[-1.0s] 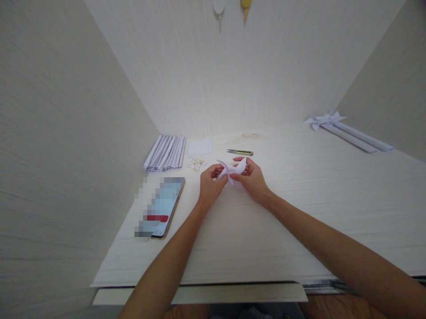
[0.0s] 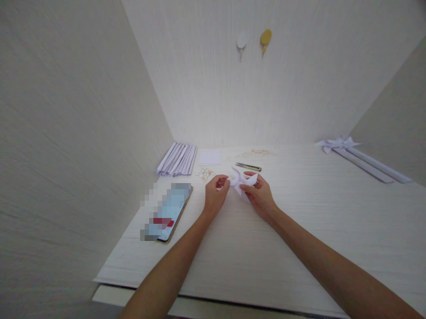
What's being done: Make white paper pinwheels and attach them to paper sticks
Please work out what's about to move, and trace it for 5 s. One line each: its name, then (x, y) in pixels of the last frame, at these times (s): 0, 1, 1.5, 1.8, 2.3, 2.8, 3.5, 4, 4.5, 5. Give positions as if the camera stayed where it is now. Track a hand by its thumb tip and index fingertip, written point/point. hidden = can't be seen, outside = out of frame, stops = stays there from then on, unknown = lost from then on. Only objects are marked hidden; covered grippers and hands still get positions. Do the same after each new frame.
white paper pinwheel: (241, 181) (242, 181) (240, 182) (240, 181) (239, 181) (238, 182) (254, 174) (247, 176) (248, 178) (251, 177)
rolled white paper stick: hidden hidden hidden hidden hidden (176, 159) (231, 181) (227, 194) (230, 213) (228, 219)
left hand: (228, 181)/(229, 179) (199, 166)/(201, 165) (178, 160)/(176, 160) (166, 160)/(166, 160) (179, 162)/(177, 163) (178, 163)/(177, 164) (232, 185)/(234, 177) (229, 182)/(234, 187) (226, 178)/(233, 177) (241, 189)/(241, 186)
right hand: (240, 186)/(246, 175) (242, 184)/(246, 174) (240, 184)/(243, 175) (239, 185)/(242, 175) (238, 185)/(242, 175) (238, 186)/(241, 175) (255, 177)/(256, 171) (249, 180)/(249, 173) stops

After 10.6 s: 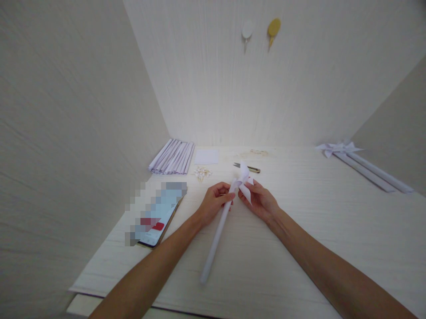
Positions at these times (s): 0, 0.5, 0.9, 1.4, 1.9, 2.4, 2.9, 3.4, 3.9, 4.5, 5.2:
white paper pinwheel: (244, 181) (243, 181) (245, 178) (245, 179) (252, 177) (250, 176) (250, 177) (250, 177) (251, 178) (247, 179) (243, 182)
rolled white paper stick: (220, 229) (219, 227) (216, 224) (216, 224) (213, 214) (212, 214) (207, 213) (206, 213) (217, 226) stops
left hand: (236, 195)/(235, 193) (237, 192)/(241, 188) (238, 192)/(238, 179) (236, 187)/(242, 184) (225, 180)/(233, 181) (226, 181)/(235, 181) (226, 186)/(234, 181) (226, 185)/(232, 182) (241, 201)/(242, 193) (238, 191)/(244, 191) (237, 192)/(235, 181)
right hand: (244, 183)/(245, 179) (243, 182)/(244, 177) (246, 179)/(249, 176) (246, 180)/(250, 176) (251, 178)/(255, 175) (249, 179)/(253, 176) (250, 179)/(254, 176) (249, 179)/(253, 176) (250, 179)/(252, 179) (246, 181)/(248, 179) (244, 182)/(247, 179)

